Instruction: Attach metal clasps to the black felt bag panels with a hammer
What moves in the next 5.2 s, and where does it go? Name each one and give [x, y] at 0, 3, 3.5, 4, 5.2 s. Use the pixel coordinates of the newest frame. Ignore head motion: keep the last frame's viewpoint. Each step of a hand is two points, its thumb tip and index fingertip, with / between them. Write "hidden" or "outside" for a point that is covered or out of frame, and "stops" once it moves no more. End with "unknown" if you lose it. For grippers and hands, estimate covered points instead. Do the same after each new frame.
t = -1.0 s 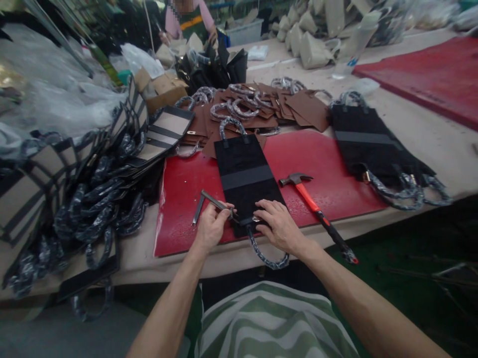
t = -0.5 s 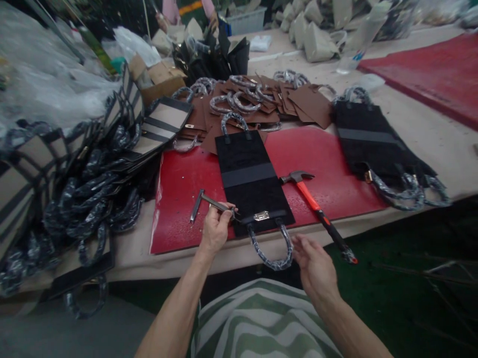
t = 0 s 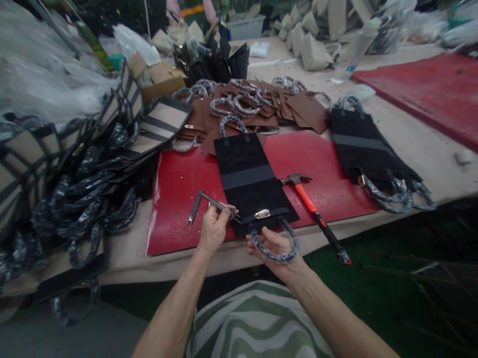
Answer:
right hand: [261, 228]/[255, 235] [252, 222]/[253, 205] unknown

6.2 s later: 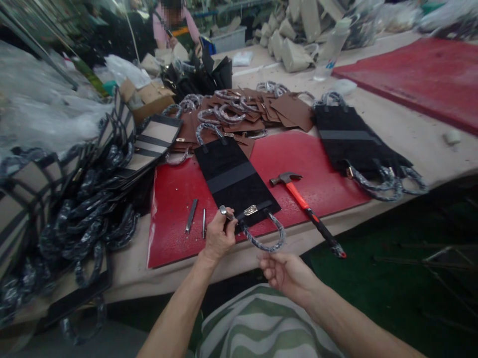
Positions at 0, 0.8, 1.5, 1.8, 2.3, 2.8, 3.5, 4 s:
black felt bag panel with handles: [233, 182] [233, 182] [233, 182] [233, 182] [233, 182] [235, 180] [237, 190] [237, 191]
claw hammer with orange and black handle: [305, 207] [306, 212] [319, 186] [330, 164] [304, 212] [306, 207] stops
two-pronged steel punch: [227, 214] [231, 212] [233, 210] [231, 210] [232, 215] [236, 225] [234, 208] [235, 208]
left hand: [233, 221]/[234, 214] [235, 220]/[237, 215] [234, 220]/[237, 216] [234, 220]/[237, 216] [235, 220]/[236, 217] [237, 225]/[241, 219] [245, 216]/[247, 213] [247, 213]/[248, 212]
right hand: [265, 252]/[260, 257] [301, 213]/[303, 217] unknown

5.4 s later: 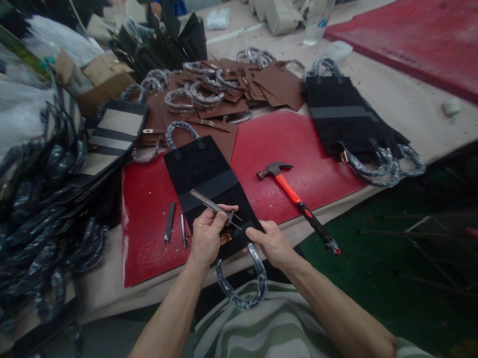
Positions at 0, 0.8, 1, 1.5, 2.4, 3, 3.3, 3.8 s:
black felt bag panel with handles: [210, 192] [208, 192] [208, 194] [207, 192] [205, 193] [197, 187] stops
two-pronged steel punch: [214, 207] [221, 205] [219, 205] [216, 204] [217, 205] [223, 201] [238, 211] [238, 212]
left hand: [226, 211]/[231, 208] [233, 212]/[238, 208] [232, 210]/[236, 208] [232, 211]/[235, 208] [233, 213]/[236, 209] [234, 211]/[237, 204] [242, 220]/[245, 213] [242, 220]/[244, 218]
right hand: [246, 230]/[242, 234] [248, 237]/[246, 238] [251, 239]/[254, 246] [250, 236]/[256, 250] [247, 236]/[252, 251] [239, 235]/[241, 236] [248, 245]/[248, 253] [305, 220]/[307, 212]

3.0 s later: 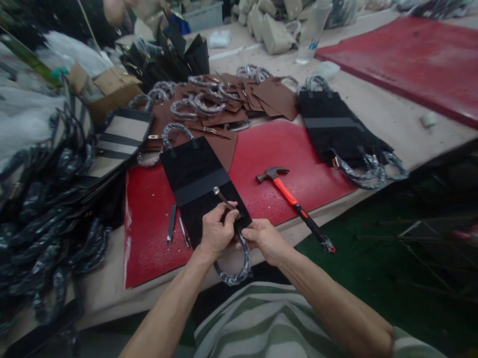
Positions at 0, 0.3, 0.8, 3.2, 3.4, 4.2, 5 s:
claw hammer with orange and black handle: [294, 202] [294, 202] [297, 207] hidden [281, 197] stops
two-pronged steel punch: [225, 201] [238, 210] [238, 210] hidden hidden [140, 227] [140, 227]
left hand: [235, 211]/[238, 204] [242, 220]/[246, 213] [242, 220]/[244, 217] unknown
right hand: [240, 233]/[242, 234] [248, 243]/[248, 250] [301, 220]/[303, 212] unknown

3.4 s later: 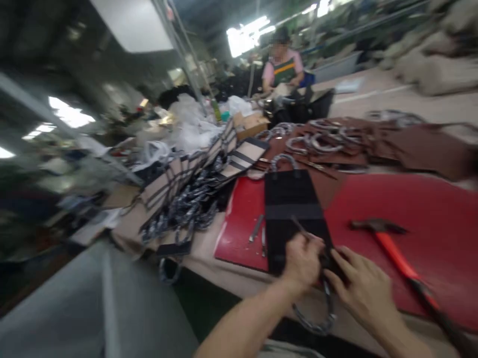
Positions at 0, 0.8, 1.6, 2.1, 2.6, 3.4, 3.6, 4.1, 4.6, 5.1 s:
claw hammer with orange and black handle: [407, 271] [407, 271] [407, 271] [407, 271] [407, 271] [407, 271] [407, 271] [407, 271] [407, 271] [419, 288]
flat dark steel chisel punch: [256, 229] [256, 229] [256, 229] [256, 229] [256, 229] [264, 235] [275, 239] [284, 252] [290, 257] [294, 259]
right hand: [321, 264]/[316, 252] [331, 274]/[324, 269] [342, 281]/[333, 290] [323, 284]/[325, 283] [324, 279]/[326, 282] [324, 280]/[326, 282] [324, 280]/[326, 282] [325, 279]/[327, 282] [325, 280]/[326, 282] [406, 288]/[415, 285]

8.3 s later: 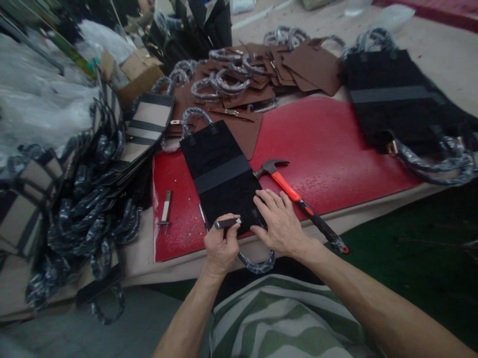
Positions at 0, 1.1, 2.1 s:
flat dark steel chisel punch: [227, 223] [236, 218] [239, 215]
right hand: [253, 226]/[253, 199] [294, 203]/[295, 194] [393, 289]/[371, 283]

